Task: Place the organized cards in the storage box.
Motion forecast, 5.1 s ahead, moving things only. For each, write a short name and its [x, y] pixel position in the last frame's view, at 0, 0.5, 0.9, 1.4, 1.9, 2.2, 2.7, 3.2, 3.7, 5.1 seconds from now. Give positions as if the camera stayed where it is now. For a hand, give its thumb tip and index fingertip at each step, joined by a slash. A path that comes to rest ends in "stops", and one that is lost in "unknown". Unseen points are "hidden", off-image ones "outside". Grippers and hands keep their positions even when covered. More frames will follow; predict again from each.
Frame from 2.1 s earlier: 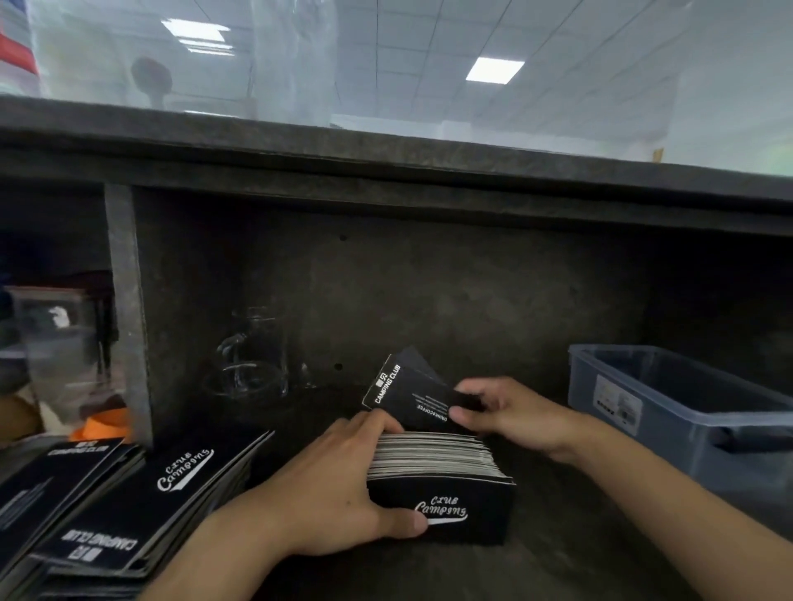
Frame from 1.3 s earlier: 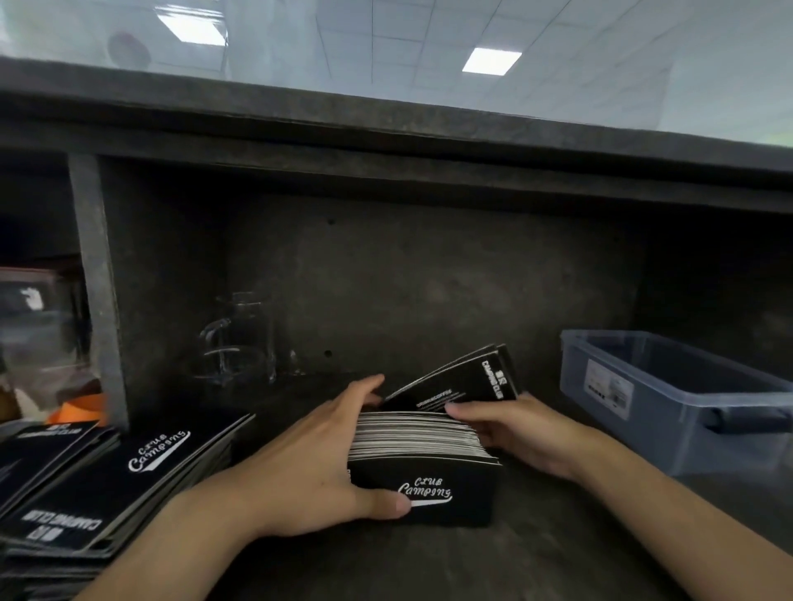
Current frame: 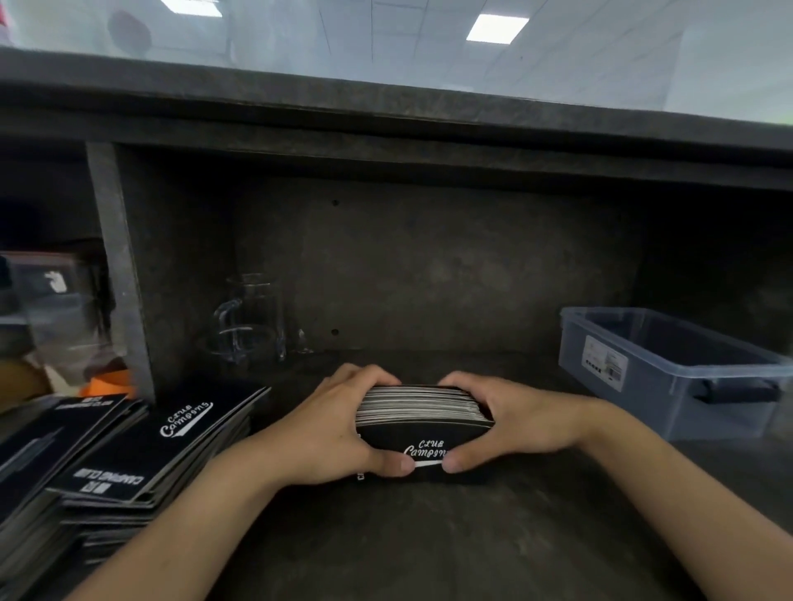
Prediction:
stack of black cards: [421, 432] [422, 435] [412, 295] [543, 340] [524, 408] [483, 419] [490, 413] stops
stack of black cards: [161, 459] [161, 459] [161, 459] [161, 459] [161, 459] [161, 459] [171, 466] [181, 460] [192, 464] [512, 460]
clear plastic storage box: [669, 372] [671, 366] [565, 434] [579, 479] [582, 481] [552, 471] [559, 469] stops
left hand: [410, 469]/[408, 389] [412, 474]/[405, 393] [416, 336]/[403, 298] [546, 343]/[509, 339] [455, 365]/[447, 335] [424, 376]/[412, 338] [257, 404]/[202, 336] [212, 432]/[187, 381] [211, 452]/[204, 374] [429, 416]/[413, 367]
right hand: [449, 466]/[428, 403] [648, 371]/[660, 339] [664, 484]/[646, 470] [570, 318]/[537, 345] [541, 388]/[545, 397] [484, 394]/[515, 410] [412, 238]/[413, 268] [206, 357]/[243, 387] [173, 373]/[256, 398] [507, 387]/[558, 424]

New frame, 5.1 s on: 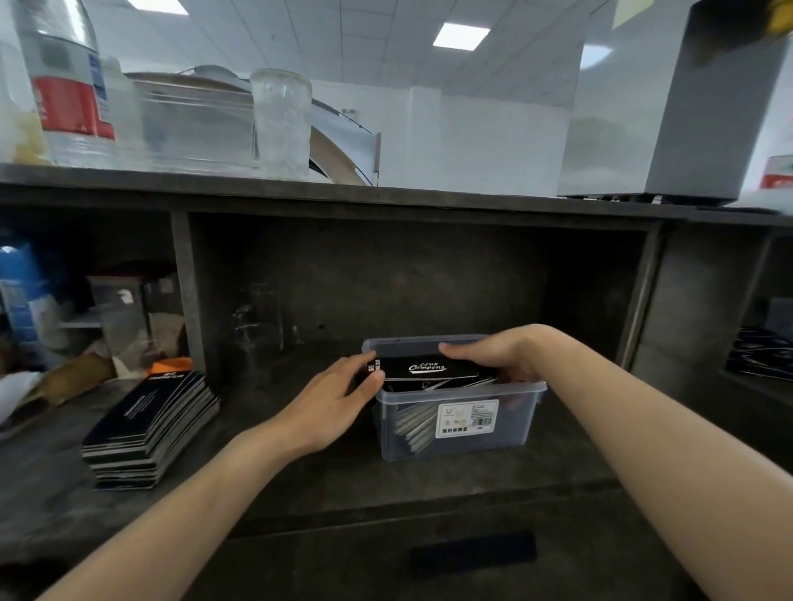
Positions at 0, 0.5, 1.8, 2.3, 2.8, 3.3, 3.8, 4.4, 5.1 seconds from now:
stack of black cards: [431, 394] [435, 401] [432, 415] stops
stack of black cards: [149, 425] [149, 425] [157, 424] [173, 422] [234, 423] [233, 432] [226, 424] [439, 360] [434, 366]
left hand: [383, 369]/[375, 346] [403, 378]/[391, 361] [166, 435]/[146, 392] [170, 461]/[175, 397] [200, 446]/[218, 403] [211, 444]/[238, 406] [195, 465]/[199, 401] [191, 421]/[205, 436] [414, 319]/[409, 327]
right hand: [429, 354]/[467, 378] [431, 366]/[477, 394] [149, 373]/[192, 391] [186, 379]/[217, 407] [252, 448]/[277, 397] [259, 427]/[281, 391] [248, 440]/[273, 392] [459, 348]/[460, 364] [461, 340]/[455, 367]

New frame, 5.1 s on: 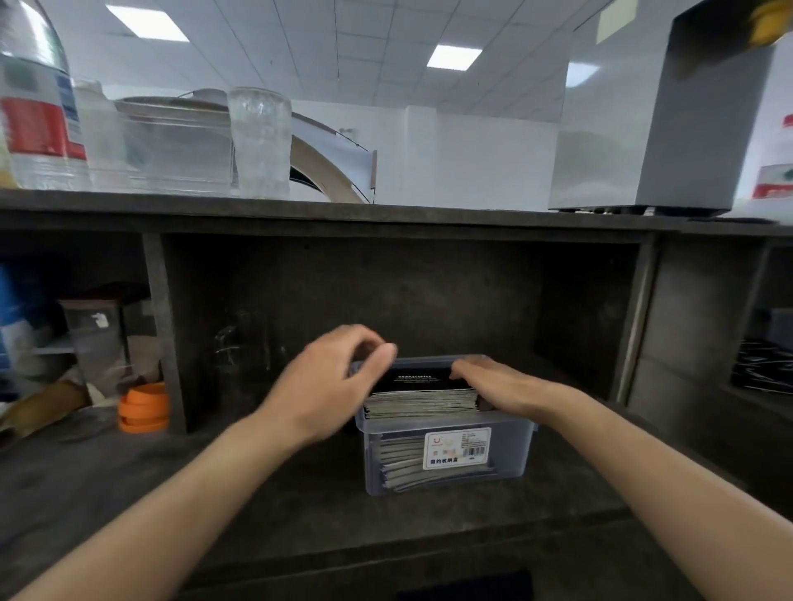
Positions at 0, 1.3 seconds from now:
clear plastic storage box: [446, 430] [421, 428]
left hand: [394, 342]/[391, 350] [390, 359]/[386, 373]
right hand: [449, 362]/[443, 390] [427, 355]/[428, 360]

